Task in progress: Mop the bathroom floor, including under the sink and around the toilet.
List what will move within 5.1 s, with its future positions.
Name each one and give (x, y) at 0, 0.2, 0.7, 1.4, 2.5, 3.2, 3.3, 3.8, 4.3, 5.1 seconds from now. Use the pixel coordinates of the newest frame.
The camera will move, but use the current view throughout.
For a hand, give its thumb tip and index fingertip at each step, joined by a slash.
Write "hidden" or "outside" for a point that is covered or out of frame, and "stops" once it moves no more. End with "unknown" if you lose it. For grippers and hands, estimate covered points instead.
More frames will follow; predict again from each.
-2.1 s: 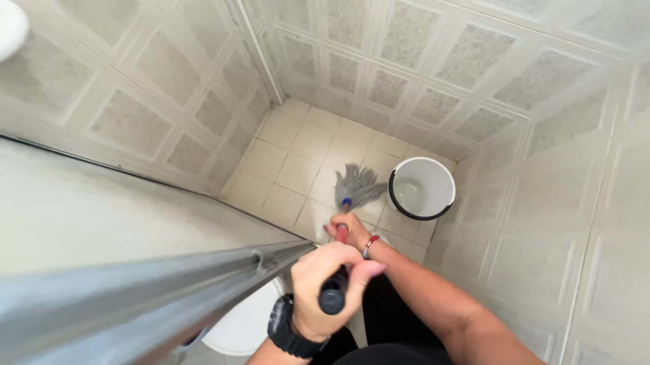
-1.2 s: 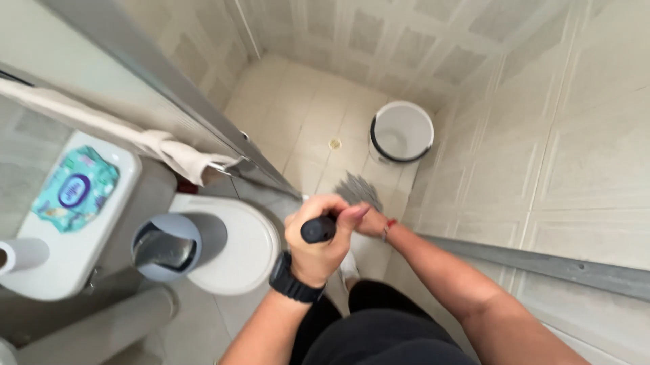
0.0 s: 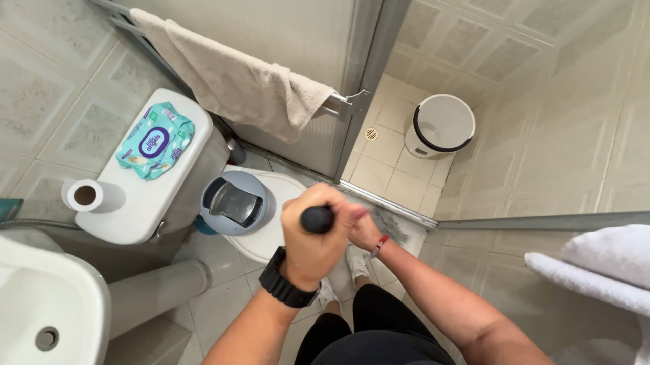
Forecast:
red-handled string mop: (340, 221) (354, 200) (279, 158) (274, 149) (316, 27) (341, 249) (318, 269) outside outside outside
left hand: (363, 201)/(348, 212) (382, 182)/(363, 192) (349, 138)/(323, 143) (342, 119)/(330, 113) (323, 33)/(313, 42) (335, 223)/(321, 239) (302, 250)/(291, 261) outside outside outside
right hand: (344, 219)/(331, 213) (315, 195)/(320, 195) (271, 174)/(279, 174) (271, 162)/(278, 162) (283, 143)/(280, 133) (340, 242)/(342, 240) (316, 252)/(317, 250) (193, 354)/(207, 341) outside outside

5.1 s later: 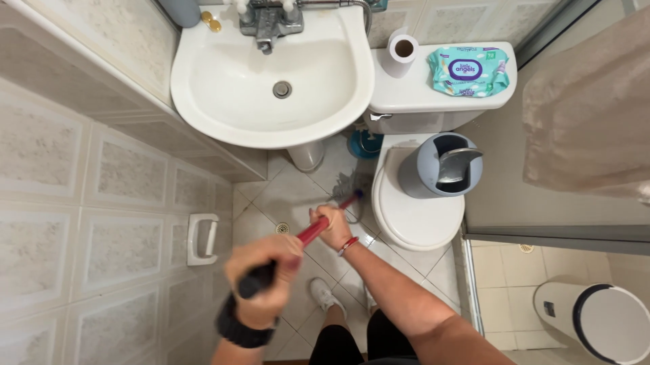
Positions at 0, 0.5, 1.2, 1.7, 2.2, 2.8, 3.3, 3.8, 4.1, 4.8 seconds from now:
red-handled string mop: (314, 231) (244, 235) (218, 255) outside outside outside outside outside (279, 330) outside
left hand: (295, 248)/(290, 254) (228, 269)/(216, 277) (186, 314)/(183, 321) outside outside outside unknown
right hand: (309, 215)/(319, 223) (244, 228)/(255, 229) (241, 249)/(248, 236) outside outside (230, 334)/(234, 321) outside outside (286, 306)/(289, 295) outside/(287, 362)

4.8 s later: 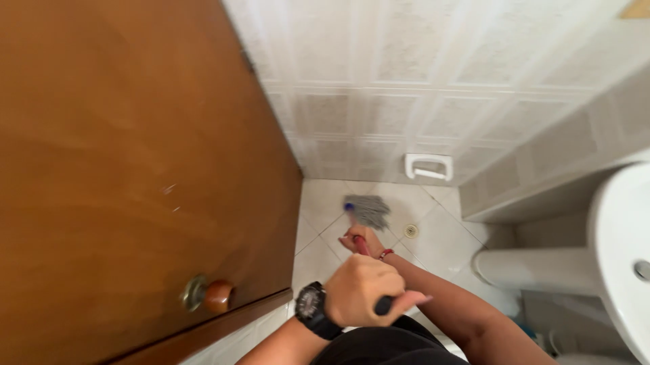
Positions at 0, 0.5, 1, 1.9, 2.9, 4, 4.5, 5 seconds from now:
red-handled string mop: (361, 244) (337, 243) (429, 240) (383, 280) (448, 317) (538, 287) (518, 294) outside
left hand: (425, 299)/(382, 301) (392, 285)/(363, 288) (446, 243)/(436, 249) (401, 309)/(386, 319) (465, 327)/(459, 339) (641, 286)/(618, 275) (619, 298)/(593, 282) outside
right hand: (341, 239)/(352, 242) (326, 250)/(341, 251) (407, 238)/(417, 246) (362, 275)/(381, 279) (423, 294)/(426, 306) (497, 269)/(486, 279) (485, 274)/(467, 284) (394, 363)/(379, 361)

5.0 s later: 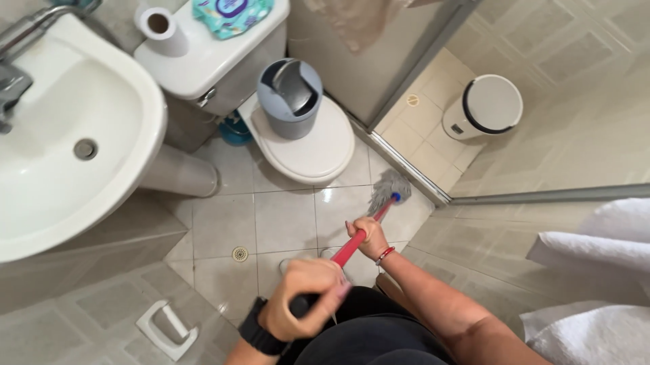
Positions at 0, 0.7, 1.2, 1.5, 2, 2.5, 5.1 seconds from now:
red-handled string mop: (354, 242) (335, 248) (271, 218) (221, 194) (240, 208) (216, 285) (215, 349)
blue-grey swing-lid trash bin: (289, 96) (289, 96) (289, 96) (289, 96) (296, 103) (286, 120) (171, 262)
left hand: (341, 286)/(329, 298) (327, 264)/(319, 281) (247, 229)/(234, 246) (250, 180)/(244, 193) (247, 188)/(251, 194) (213, 252)/(227, 264) unknown
right hand: (344, 224)/(355, 234) (320, 236)/(334, 246) (258, 221)/(271, 222) (267, 185)/(259, 171) (315, 121)/(316, 128) (312, 128)/(312, 132) (227, 359)/(208, 360)

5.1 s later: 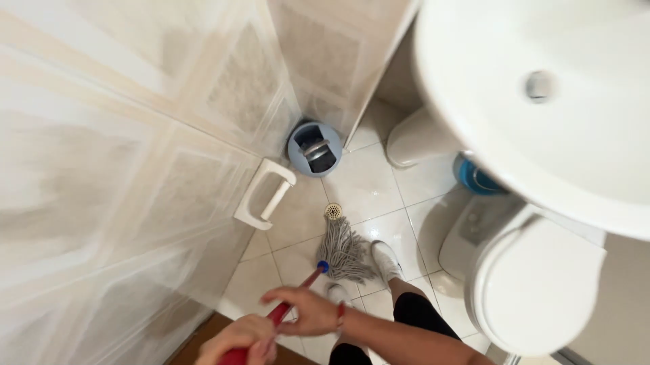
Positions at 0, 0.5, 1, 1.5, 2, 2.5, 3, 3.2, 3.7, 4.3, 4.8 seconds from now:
red-handled string mop: (282, 307) (300, 299) (404, 256) (434, 340) outside outside outside outside outside outside outside
right hand: (278, 333)/(267, 302) (308, 321)/(315, 314) (415, 258)/(427, 262) (426, 327)/(434, 336) outside outside outside outside outside outside outside

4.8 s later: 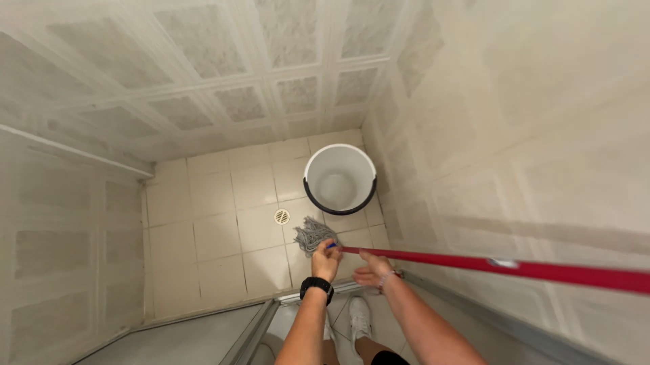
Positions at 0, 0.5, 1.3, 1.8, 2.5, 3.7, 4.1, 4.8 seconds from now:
white bucket with black handle: (340, 179) (346, 182) (323, 239) (335, 335) outside outside outside outside
left hand: (338, 250)/(335, 241) (333, 231)/(328, 225) (318, 286)/(300, 284) outside outside outside outside outside
right hand: (362, 252)/(362, 258) (355, 210)/(356, 223) (347, 275)/(346, 274) outside/(377, 359) outside outside outside outside

